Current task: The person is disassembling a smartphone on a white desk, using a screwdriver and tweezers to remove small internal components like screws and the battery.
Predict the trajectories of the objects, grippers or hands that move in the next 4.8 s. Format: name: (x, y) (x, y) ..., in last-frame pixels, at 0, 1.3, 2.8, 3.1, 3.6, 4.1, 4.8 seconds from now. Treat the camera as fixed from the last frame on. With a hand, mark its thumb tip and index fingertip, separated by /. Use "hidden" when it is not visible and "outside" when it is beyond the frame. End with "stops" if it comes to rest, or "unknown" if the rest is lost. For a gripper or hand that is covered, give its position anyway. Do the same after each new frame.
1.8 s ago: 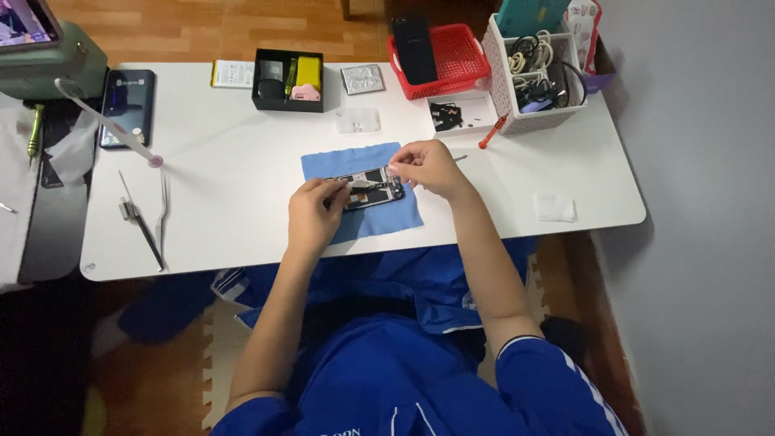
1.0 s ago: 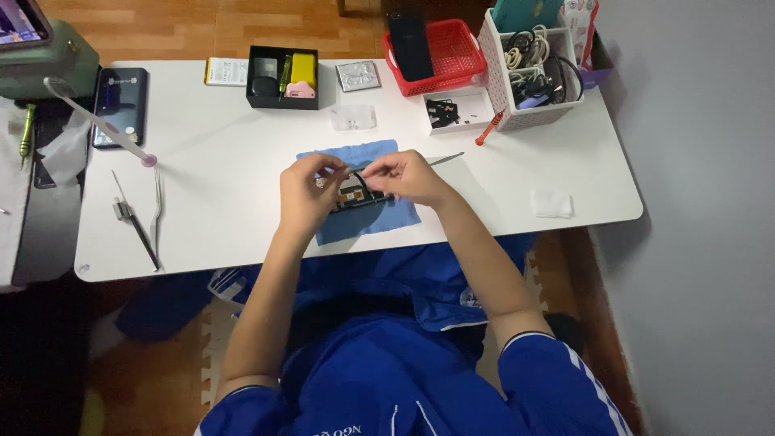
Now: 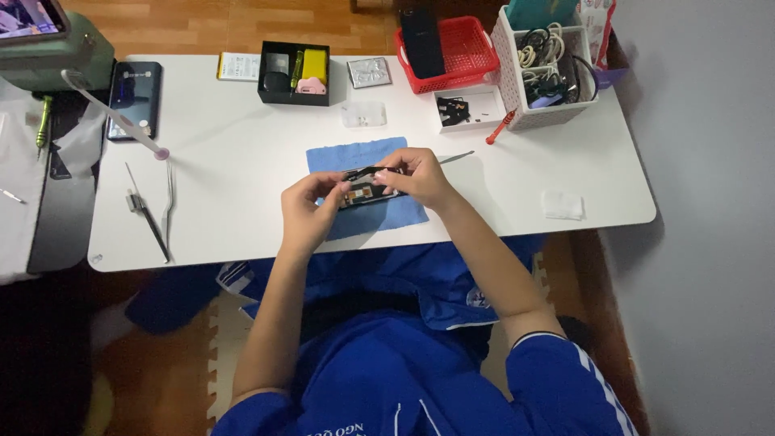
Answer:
left hand: (348, 186)/(343, 177) (319, 190)/(317, 190) (343, 209)/(336, 189) (344, 205)/(338, 184) (343, 205)/(337, 181) (352, 204)/(331, 190) (347, 204)/(334, 182)
right hand: (376, 177)/(381, 176) (361, 170)/(366, 175) (350, 172)/(355, 175) (350, 175)/(353, 176) (349, 174)/(353, 176) (354, 171)/(353, 165) (387, 171)/(386, 166)

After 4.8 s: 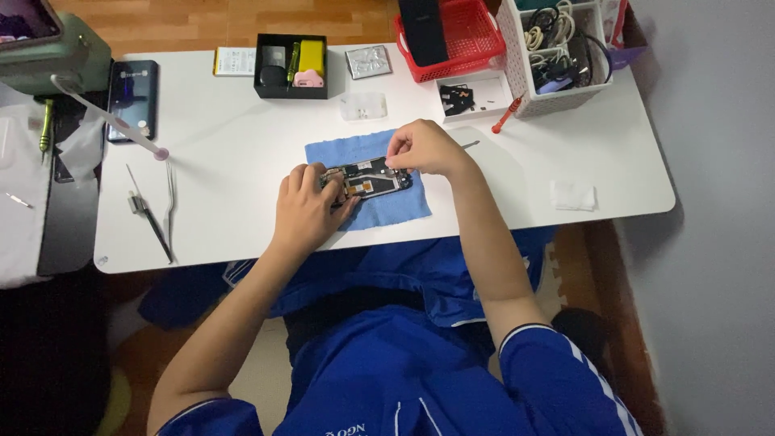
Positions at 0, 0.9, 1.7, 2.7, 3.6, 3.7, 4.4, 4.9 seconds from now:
left hand: (352, 200)/(339, 179) (350, 199)/(338, 180) (351, 198)/(339, 179) (350, 197)/(339, 178) (352, 198)/(340, 176) (352, 198)/(341, 177) (361, 203)/(359, 187) (341, 203)/(336, 192)
right hand: (392, 166)/(390, 161) (399, 175)/(397, 169) (398, 173)/(411, 162) (398, 174)/(407, 164) (399, 174)/(407, 167) (398, 173)/(407, 166) (398, 168)/(406, 164) (361, 166)/(375, 139)

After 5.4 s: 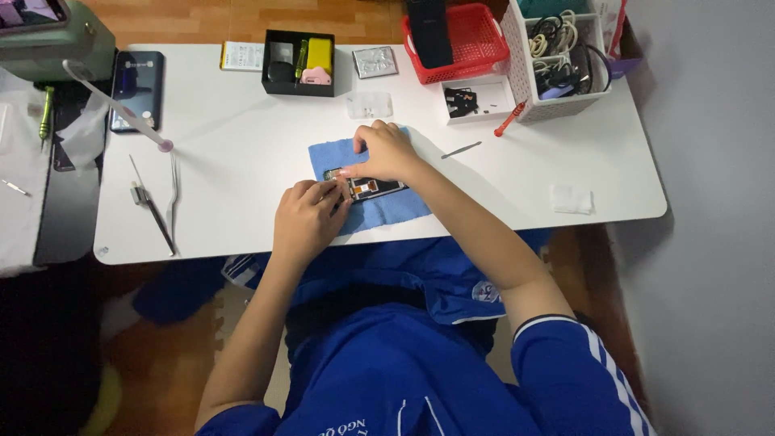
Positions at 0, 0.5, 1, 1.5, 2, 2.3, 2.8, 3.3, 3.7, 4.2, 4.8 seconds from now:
left hand: (345, 201)/(341, 190) (345, 202)/(341, 190) (350, 207)/(343, 192) (350, 208)/(343, 191) (350, 207)/(343, 189) (350, 207)/(344, 189) (348, 207)/(340, 187) (330, 187)/(331, 171) (325, 181)/(327, 172) (382, 205)/(375, 180) (363, 190)/(363, 170)
right hand: (342, 175)/(359, 153) (343, 177)/(357, 155) (339, 176)/(347, 164) (339, 175)/(344, 166) (338, 181)/(347, 170) (339, 177)/(348, 157) (347, 156)/(348, 152) (390, 140)/(390, 135) (382, 156)/(385, 143) stops

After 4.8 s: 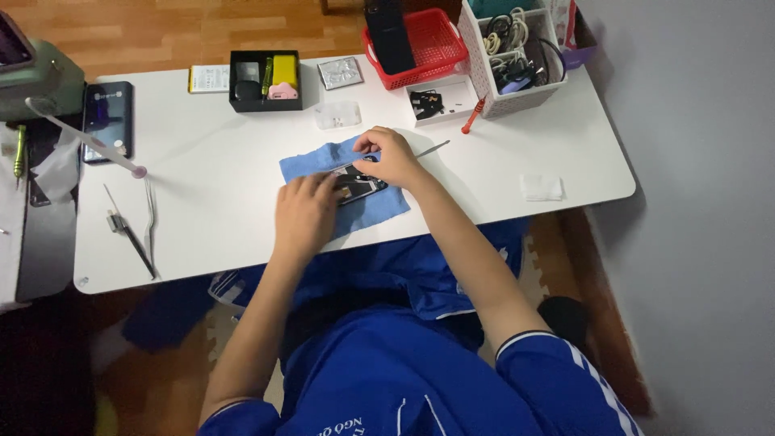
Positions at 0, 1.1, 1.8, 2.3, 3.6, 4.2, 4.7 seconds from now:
left hand: (336, 196)/(334, 177) (308, 198)/(296, 197) (300, 190)/(295, 193) (294, 188)/(290, 185) (298, 202)/(296, 197) (298, 206)/(297, 197) (293, 206)/(297, 201)
right hand: (355, 167)/(355, 150) (359, 156)/(358, 151) (438, 97)/(434, 94) (356, 128)/(351, 124) (308, 193)/(301, 193) (307, 196)/(299, 191) (308, 195)/(292, 178)

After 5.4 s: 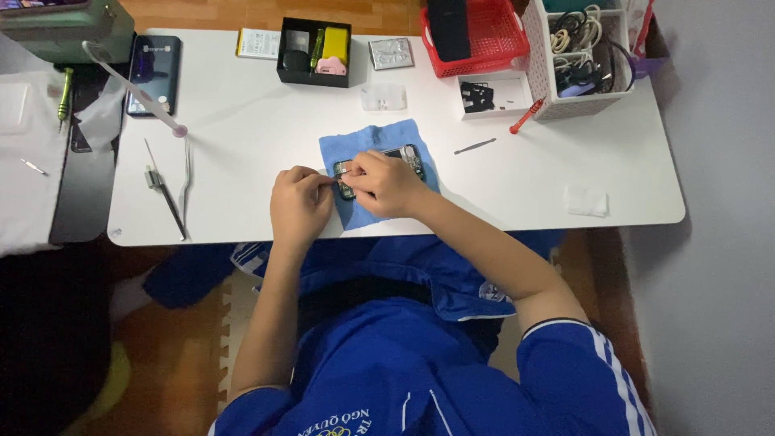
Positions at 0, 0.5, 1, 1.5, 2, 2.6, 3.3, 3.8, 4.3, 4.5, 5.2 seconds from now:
right hand: (356, 182)/(352, 188) (351, 186)/(360, 191) (453, 92)/(449, 82) (467, 116)/(488, 100) (504, 78)/(507, 57) (496, 102)/(497, 100) (490, 105)/(496, 91) (485, 109)/(498, 87) (479, 96)/(483, 80) (497, 100)/(485, 101) (520, 95)/(549, 75)

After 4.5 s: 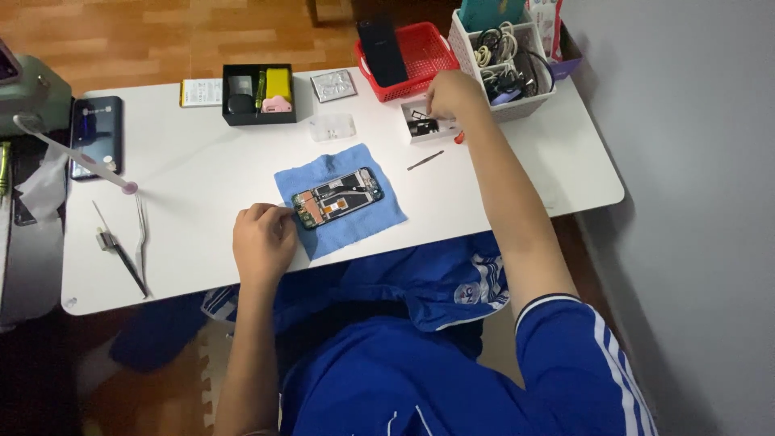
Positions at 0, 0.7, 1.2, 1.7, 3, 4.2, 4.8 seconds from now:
red screwdriver: (460, 138) (460, 138) (427, 147) (359, 127) stops
small white parts tray: (434, 119) (437, 120) (437, 120) (445, 114) (457, 147) stops
left hand: (287, 217)/(291, 211) (285, 220)/(292, 213) (285, 222)/(293, 215) (287, 220)/(295, 213) (287, 220)/(293, 214) (309, 230)/(305, 215) (309, 227)/(306, 222)
right hand: (437, 116)/(427, 119) (454, 110)/(476, 89) (423, 151)/(430, 150) (411, 115)/(414, 117) (468, 140)/(466, 132) (314, 209)/(309, 211) (333, 212)/(322, 209)

